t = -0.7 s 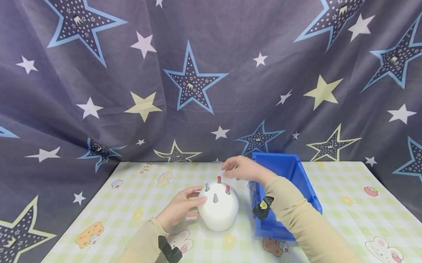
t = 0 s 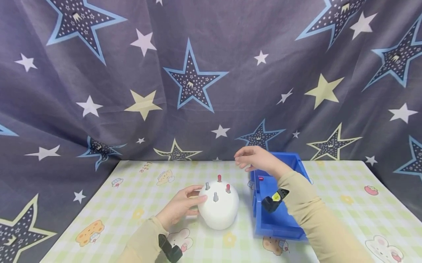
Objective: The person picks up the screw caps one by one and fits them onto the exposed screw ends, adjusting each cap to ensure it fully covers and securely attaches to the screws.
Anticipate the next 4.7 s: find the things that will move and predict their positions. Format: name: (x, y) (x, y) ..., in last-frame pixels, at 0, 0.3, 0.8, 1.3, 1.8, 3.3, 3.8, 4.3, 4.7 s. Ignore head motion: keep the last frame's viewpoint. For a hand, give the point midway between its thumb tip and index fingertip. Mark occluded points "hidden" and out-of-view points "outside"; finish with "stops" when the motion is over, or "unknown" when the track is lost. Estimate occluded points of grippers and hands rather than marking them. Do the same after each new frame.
right hand: (230, 159) (238, 155) (254, 151) (257, 163) (258, 172) (256, 179) stops

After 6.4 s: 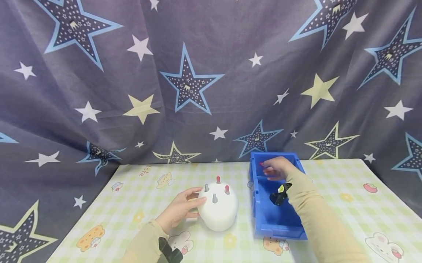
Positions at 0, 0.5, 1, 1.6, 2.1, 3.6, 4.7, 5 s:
red screw cap: (262, 164) (257, 152) (249, 153) (238, 160) (231, 166) (221, 179) (215, 191) (215, 193)
right hand: (256, 165) (251, 154) (245, 154) (233, 162) (226, 168) (216, 179) (209, 191) (209, 192)

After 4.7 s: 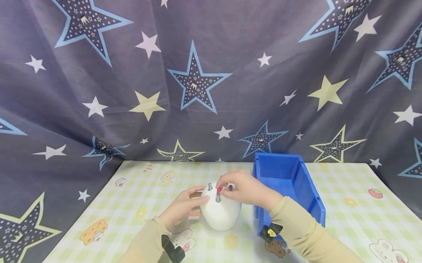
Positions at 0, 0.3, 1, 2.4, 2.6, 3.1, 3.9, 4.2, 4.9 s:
right hand: (213, 190) (213, 191) (212, 193) (212, 189) (214, 184) (227, 169) (248, 160) (255, 160) (258, 170)

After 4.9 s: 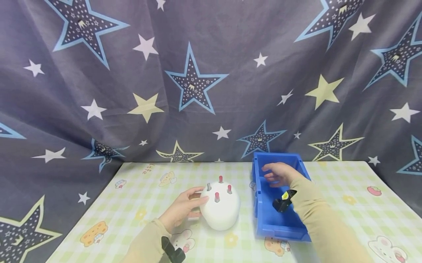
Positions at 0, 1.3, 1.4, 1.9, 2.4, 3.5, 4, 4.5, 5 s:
red screw cap: hidden hidden hidden hidden hidden (261, 177) (263, 168) (268, 158) (263, 148)
right hand: (257, 170) (254, 179) (254, 179) (255, 180) (255, 181) (254, 177) (255, 168) (260, 157) (257, 150)

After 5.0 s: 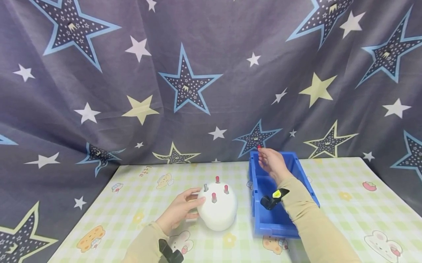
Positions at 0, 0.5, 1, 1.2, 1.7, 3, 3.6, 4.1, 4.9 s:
red screw cap: (259, 147) (250, 146) (242, 148) (239, 148) (228, 156) (207, 180) (206, 183) stops
right hand: (252, 150) (246, 150) (234, 149) (231, 149) (221, 159) (202, 180) (200, 183) (200, 186) (206, 171)

